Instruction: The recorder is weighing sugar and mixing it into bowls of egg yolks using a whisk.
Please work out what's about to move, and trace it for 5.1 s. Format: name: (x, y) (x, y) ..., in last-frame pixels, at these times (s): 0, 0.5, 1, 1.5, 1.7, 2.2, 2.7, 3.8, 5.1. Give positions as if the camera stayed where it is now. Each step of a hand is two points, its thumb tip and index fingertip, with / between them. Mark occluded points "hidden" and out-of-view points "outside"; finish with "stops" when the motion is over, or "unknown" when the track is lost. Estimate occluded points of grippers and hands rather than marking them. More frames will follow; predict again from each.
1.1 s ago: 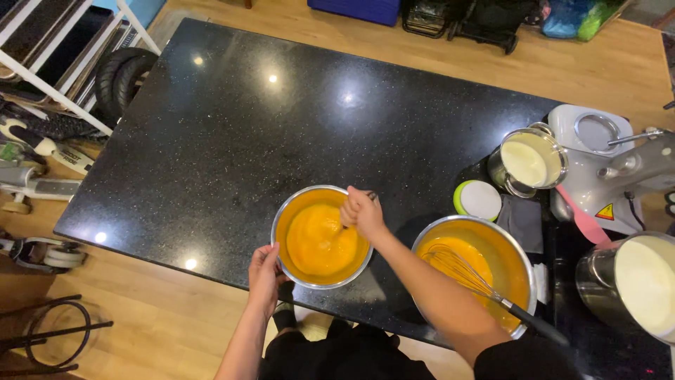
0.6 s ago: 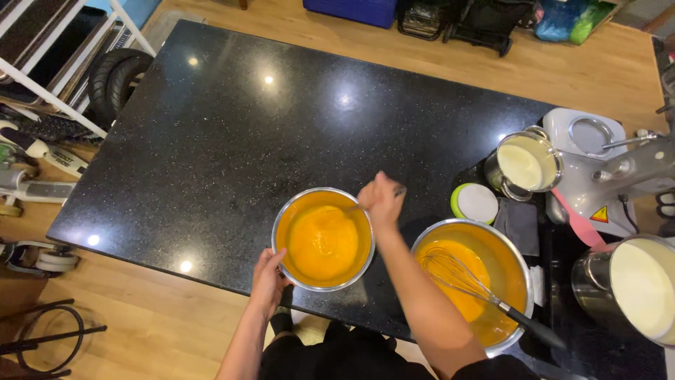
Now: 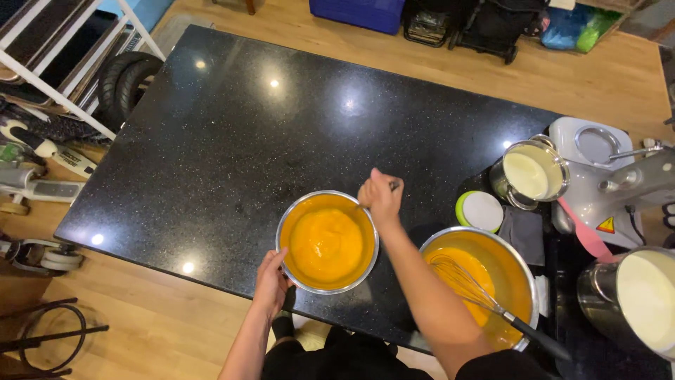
smaller steel bowl of egg yolks: (327, 242) (331, 239) (328, 238) (329, 235) (331, 234) (331, 234) (318, 229) (315, 203) (314, 206)
small black-handled whisk: (359, 207) (360, 221) (354, 229) (347, 210) (367, 210) (360, 218) (327, 208) stops
green and white kitchen scale: (480, 211) (480, 211) (480, 211) (480, 211) (480, 211) (480, 211) (461, 206) (318, 250) (318, 250)
left hand: (282, 250)/(285, 258) (284, 249)/(289, 254) (286, 244)/(286, 254) (289, 243)/(289, 253) (291, 245)/(290, 252) (299, 251)/(292, 251) (288, 257)/(281, 252) (286, 230)/(277, 229) (302, 336)/(300, 350)
right hand: (370, 177)/(378, 202) (358, 186)/(371, 207) (362, 185)/(376, 209) (369, 176)/(377, 205) (380, 171)/(388, 200) (408, 183)/(424, 177) (447, 212)/(483, 190) (324, 290)/(329, 252) (356, 347)/(363, 332)

